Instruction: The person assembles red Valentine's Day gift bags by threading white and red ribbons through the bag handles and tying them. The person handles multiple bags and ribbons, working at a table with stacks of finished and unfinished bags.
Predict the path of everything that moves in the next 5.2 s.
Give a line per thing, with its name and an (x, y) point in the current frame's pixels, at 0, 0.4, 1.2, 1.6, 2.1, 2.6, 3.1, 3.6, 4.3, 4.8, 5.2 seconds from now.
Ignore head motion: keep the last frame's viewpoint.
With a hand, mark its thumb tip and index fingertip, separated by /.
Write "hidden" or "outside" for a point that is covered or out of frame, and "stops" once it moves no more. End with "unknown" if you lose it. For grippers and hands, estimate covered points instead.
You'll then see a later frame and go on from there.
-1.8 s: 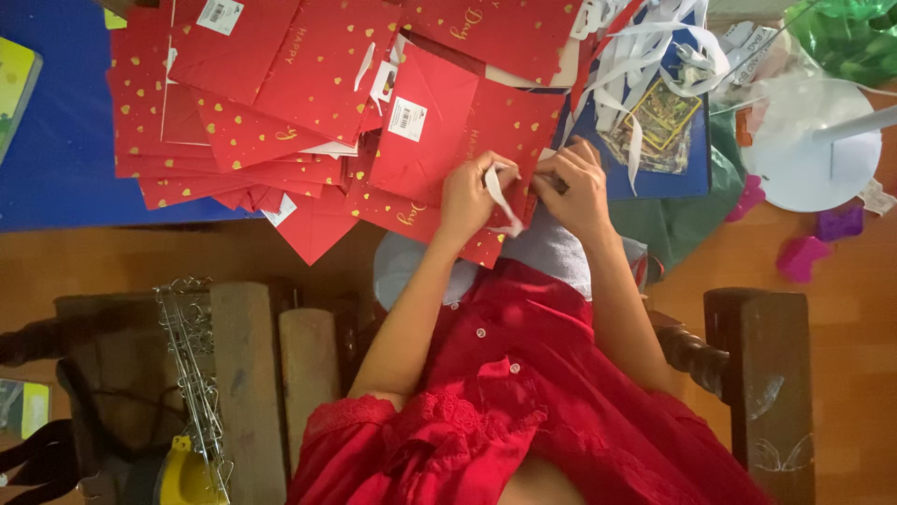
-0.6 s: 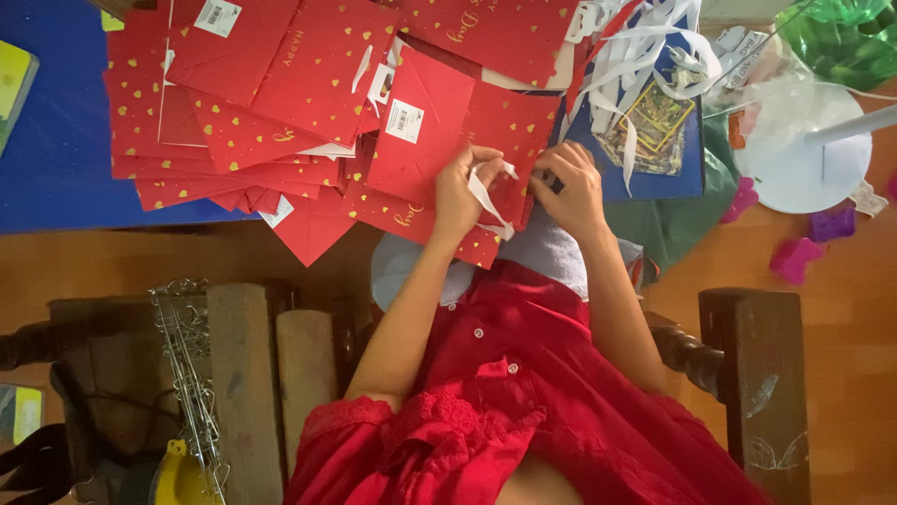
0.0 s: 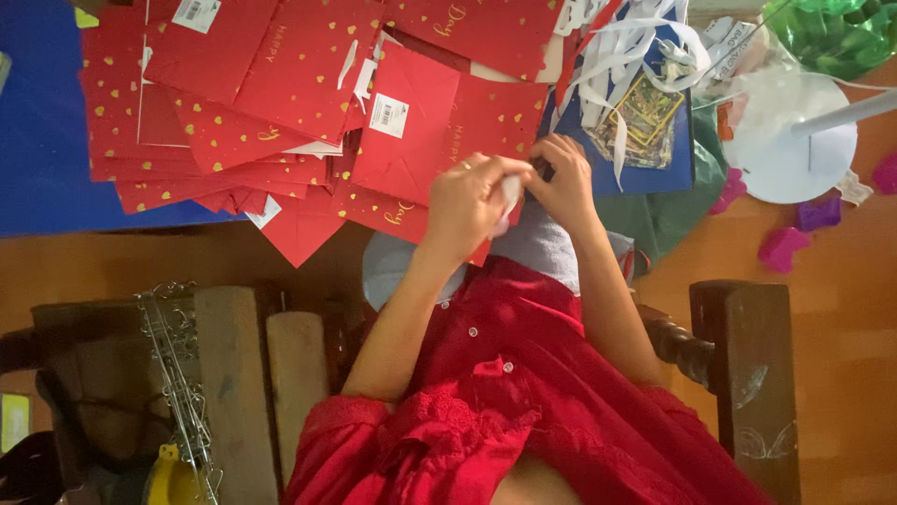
red Valentine's gift bag: (448, 136) (448, 136) (446, 139) (447, 149) stops
white ribbon: (507, 199) (528, 250) (497, 180) (498, 205) (501, 200) (500, 200) (495, 203) (486, 196) (486, 191) (487, 191) (493, 187)
left hand: (511, 182)/(522, 166) (534, 231)/(558, 211) (503, 120)/(510, 127) (510, 146)/(513, 163) (495, 129)/(503, 144) (503, 129)/(505, 151) (513, 137)/(514, 163) (510, 137)/(508, 161) (511, 126)/(505, 157) stops
right hand: (518, 172)/(535, 160) (520, 167)/(532, 159) (530, 169)/(533, 134) (523, 145)/(526, 128) (516, 130)/(525, 138) (520, 134)/(525, 137) (520, 137)/(525, 133) (523, 140)/(526, 133) (534, 135)/(528, 134) (528, 141)/(530, 131) (547, 125)/(550, 119)

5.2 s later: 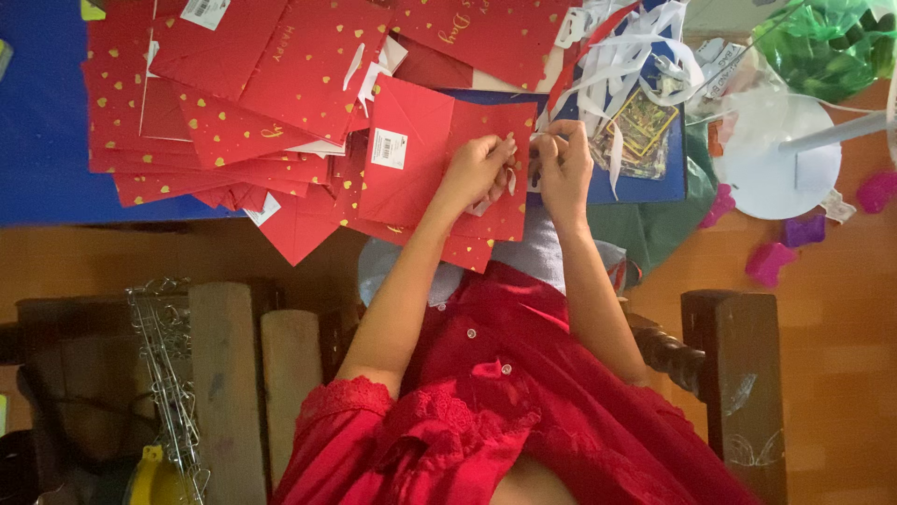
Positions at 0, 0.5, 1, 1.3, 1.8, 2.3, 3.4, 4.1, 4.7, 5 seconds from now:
white ribbon: (491, 194) (503, 152) (503, 150) (501, 149) (502, 151) (525, 141) (518, 148) (521, 142) stops
left hand: (512, 138)/(508, 166) (533, 156)/(510, 164) (535, 162)/(506, 149) (532, 154)/(502, 138) (524, 159)/(504, 146) (521, 154)/(501, 146) (519, 152)/(506, 147) (511, 152)/(498, 132) (514, 153)/(506, 138) (516, 153)/(506, 138)
right hand: (546, 134)/(549, 128) (535, 142)/(540, 138) (541, 139)/(527, 139) (527, 143)/(523, 141) (528, 141)/(524, 146) (565, 130)/(560, 131) (524, 153)/(525, 139) (545, 137)/(547, 140) (562, 133)/(557, 138) (544, 142)/(554, 121)

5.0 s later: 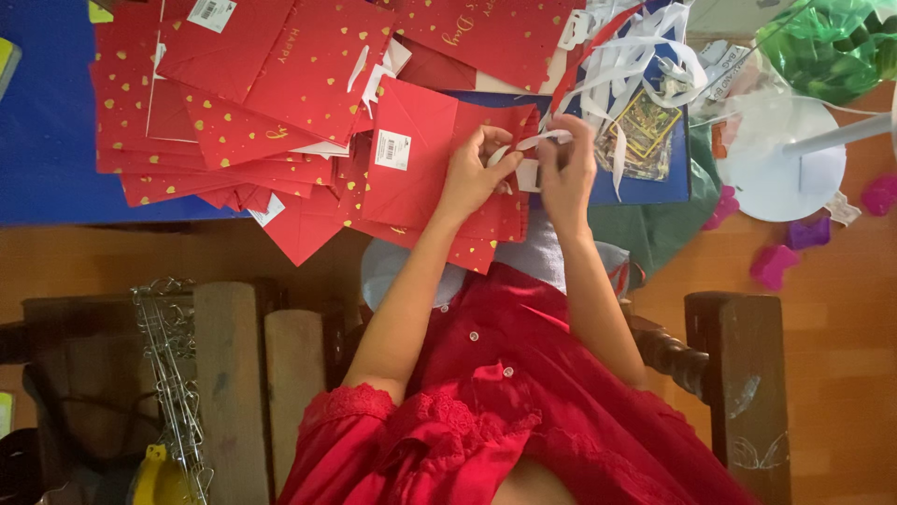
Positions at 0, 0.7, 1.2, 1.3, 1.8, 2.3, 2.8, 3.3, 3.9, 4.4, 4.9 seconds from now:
red Valentine's gift bag: (450, 161) (450, 162) (450, 161) (450, 161) (449, 162) (450, 160) (449, 161) (448, 160) (443, 168) (454, 172) (468, 173)
white ribbon: (527, 143) (525, 145) (530, 145) (530, 146) (524, 149) (531, 146) (521, 152) (520, 147) (503, 144) (501, 145) hidden
left hand: (519, 155)/(509, 140) (517, 154)/(513, 143) (517, 151)/(516, 140) (517, 153)/(516, 140) (517, 153)/(515, 140) (517, 153)/(516, 142) (518, 154)/(516, 144) (509, 153)/(507, 131) (506, 158)/(496, 107) (497, 156)/(487, 100) (519, 170)/(501, 110)
right hand: (547, 144)/(557, 123) (546, 139)/(550, 138) (526, 154)/(533, 130) (525, 152)/(532, 130) (524, 156)/(527, 144) (529, 148)/(535, 133) (529, 149)/(530, 145) (556, 146)/(552, 139) (520, 178)/(497, 159) (569, 188)/(544, 177) (539, 204)/(553, 173)

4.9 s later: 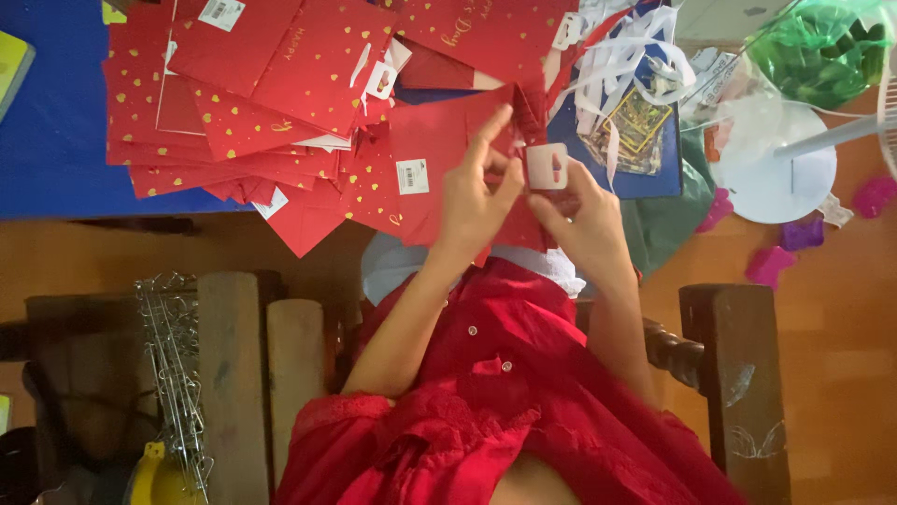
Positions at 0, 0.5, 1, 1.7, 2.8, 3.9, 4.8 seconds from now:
red Valentine's gift bag: (467, 170) (483, 174) (467, 150) stops
white ribbon: hidden hidden hidden (610, 132) (553, 131) (622, 172) (617, 176)
left hand: (516, 166)/(499, 108) (501, 183)/(507, 169) (517, 170)/(522, 151) (513, 179)/(504, 179) stops
right hand: (536, 200)/(549, 170) (594, 172)/(591, 172) (569, 178)/(557, 152) (603, 164)/(602, 149) (527, 180)/(532, 151) (523, 175)/(524, 168) (523, 183)/(526, 179)

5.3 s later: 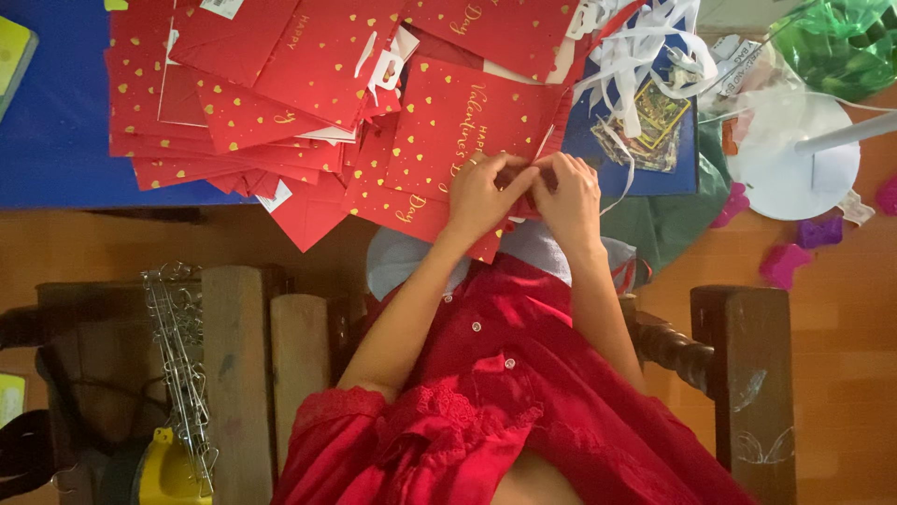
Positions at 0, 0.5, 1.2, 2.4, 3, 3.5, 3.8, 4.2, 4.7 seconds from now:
white ribbon: (628, 171) (622, 176) (508, 151) (502, 147) (492, 156) (494, 157) (510, 160) (501, 147) (498, 150)
left hand: (533, 173)/(521, 167) (492, 146)/(490, 145) (514, 160)/(508, 164) (501, 144)/(496, 148) (512, 152)/(505, 152) (524, 162)/(511, 145) (518, 162)/(506, 163) (482, 135)/(484, 139) (487, 141)/(488, 151)
right hand: (535, 176)/(539, 170) (522, 168)/(529, 164) (529, 170)/(532, 163) (532, 171)/(533, 163) (534, 172)/(534, 161) (540, 173)/(541, 167) (536, 173)/(540, 164) (537, 175)/(539, 164) (543, 154)/(549, 160)

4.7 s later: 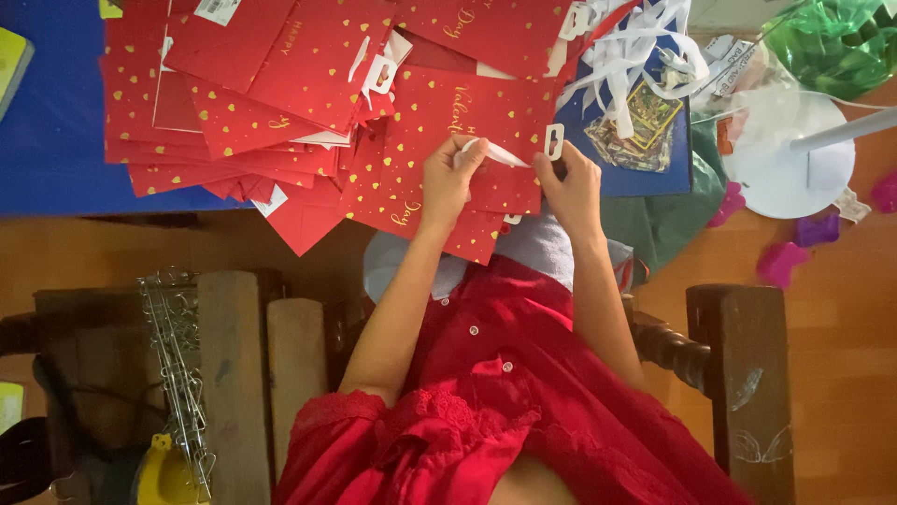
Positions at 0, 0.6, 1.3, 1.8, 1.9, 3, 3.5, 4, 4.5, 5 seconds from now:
white ribbon: (493, 151) (492, 178) (492, 182) (493, 184) (493, 185) (508, 177) (507, 174) (508, 173) (484, 197) (481, 199)
left hand: (483, 143)/(483, 153) (526, 181)/(503, 181) (469, 170)/(460, 169) (515, 131)/(518, 115) (516, 133)/(521, 122) (530, 115)/(525, 123) (529, 121)/(528, 123) (516, 131)/(514, 131) (533, 115)/(506, 131) (522, 115)/(507, 134)
right hand: (539, 155)/(544, 161) (544, 152)/(547, 154) (541, 156)/(547, 158) (542, 160)/(546, 140) (542, 161)/(545, 139) (573, 131)/(545, 129) (567, 122)/(541, 122) (538, 144)/(534, 131) (529, 131)/(532, 127) (539, 131)/(537, 124)

